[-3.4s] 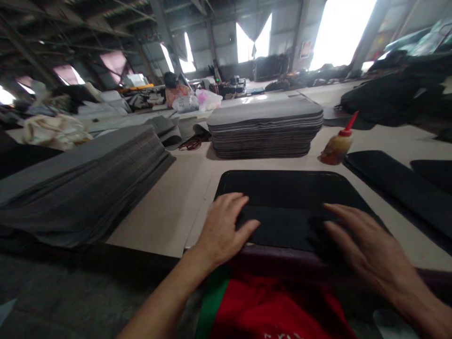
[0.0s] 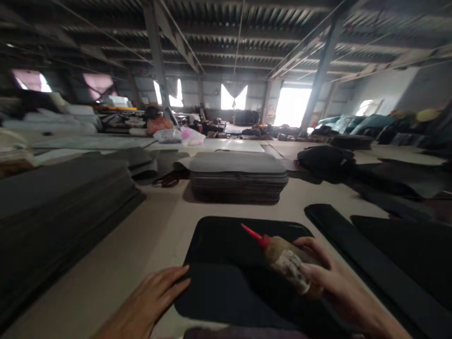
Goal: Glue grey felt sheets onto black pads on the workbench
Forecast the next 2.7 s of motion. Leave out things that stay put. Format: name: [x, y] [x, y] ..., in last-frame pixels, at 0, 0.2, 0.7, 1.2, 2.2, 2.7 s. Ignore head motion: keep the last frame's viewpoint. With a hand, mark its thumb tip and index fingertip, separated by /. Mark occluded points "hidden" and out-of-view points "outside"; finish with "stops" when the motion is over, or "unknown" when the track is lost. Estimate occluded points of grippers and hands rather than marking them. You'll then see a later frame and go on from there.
glue bottle with red nozzle: [288, 263] [284, 272] [239, 288] [217, 297] [201, 302] [209, 302]
left hand: outside/[192, 283] outside/[190, 275] [180, 318]/[189, 271] [182, 313]/[190, 271] [182, 314]/[190, 283] [182, 314]/[191, 283]
right hand: [303, 265]/[293, 249] [298, 263]/[285, 258] [244, 294]/[247, 272] [226, 299]/[223, 279] [227, 306]/[209, 304] [232, 299]/[216, 301]

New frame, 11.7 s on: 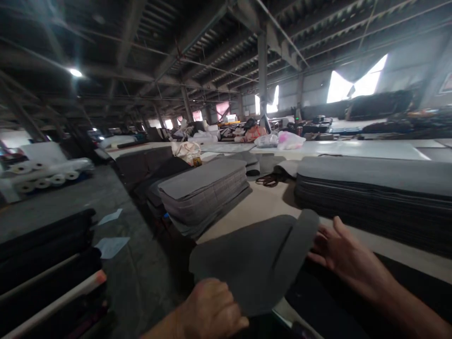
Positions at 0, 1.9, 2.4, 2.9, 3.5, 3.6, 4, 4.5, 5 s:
grey felt sheet: [258, 261] hidden [292, 258] [410, 322] [396, 328] [396, 333] [389, 322] [388, 321] [396, 330]

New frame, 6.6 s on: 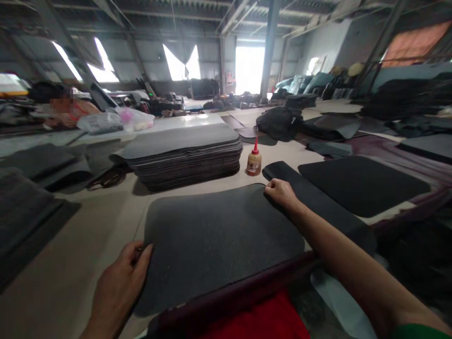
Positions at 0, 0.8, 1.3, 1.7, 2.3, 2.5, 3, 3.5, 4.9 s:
grey felt sheet: [220, 242] [220, 241] [226, 234] [230, 232] [233, 229] [236, 228] [233, 235] [220, 242] [220, 242]
left hand: [148, 247]/[146, 248] [149, 246]/[147, 248] [150, 246]/[149, 251] [148, 249]/[148, 254] [147, 241]/[146, 245] [148, 243]/[147, 247] [146, 253]/[141, 240] [197, 223]/[196, 211] [191, 216]/[174, 208]
right hand: [267, 189]/[267, 191] [268, 190]/[266, 189] [268, 189]/[267, 184] [268, 191]/[268, 190] [268, 191]/[269, 189] [269, 192]/[270, 189] [270, 190]/[270, 188] [219, 215]/[219, 197] [244, 204]/[255, 190]

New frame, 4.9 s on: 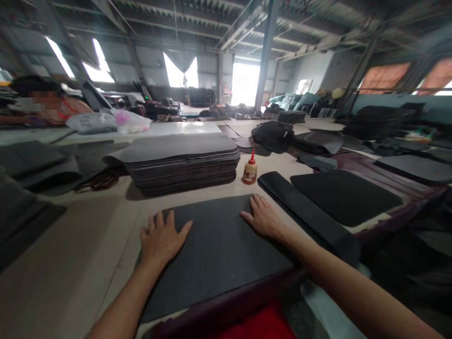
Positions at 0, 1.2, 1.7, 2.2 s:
grey felt sheet: [215, 250] [215, 250] [214, 221] [186, 45]
black rounded pad: hidden hidden [210, 247] [176, 67]
right hand: [241, 212]/[250, 198] [290, 273]/[267, 250] unknown

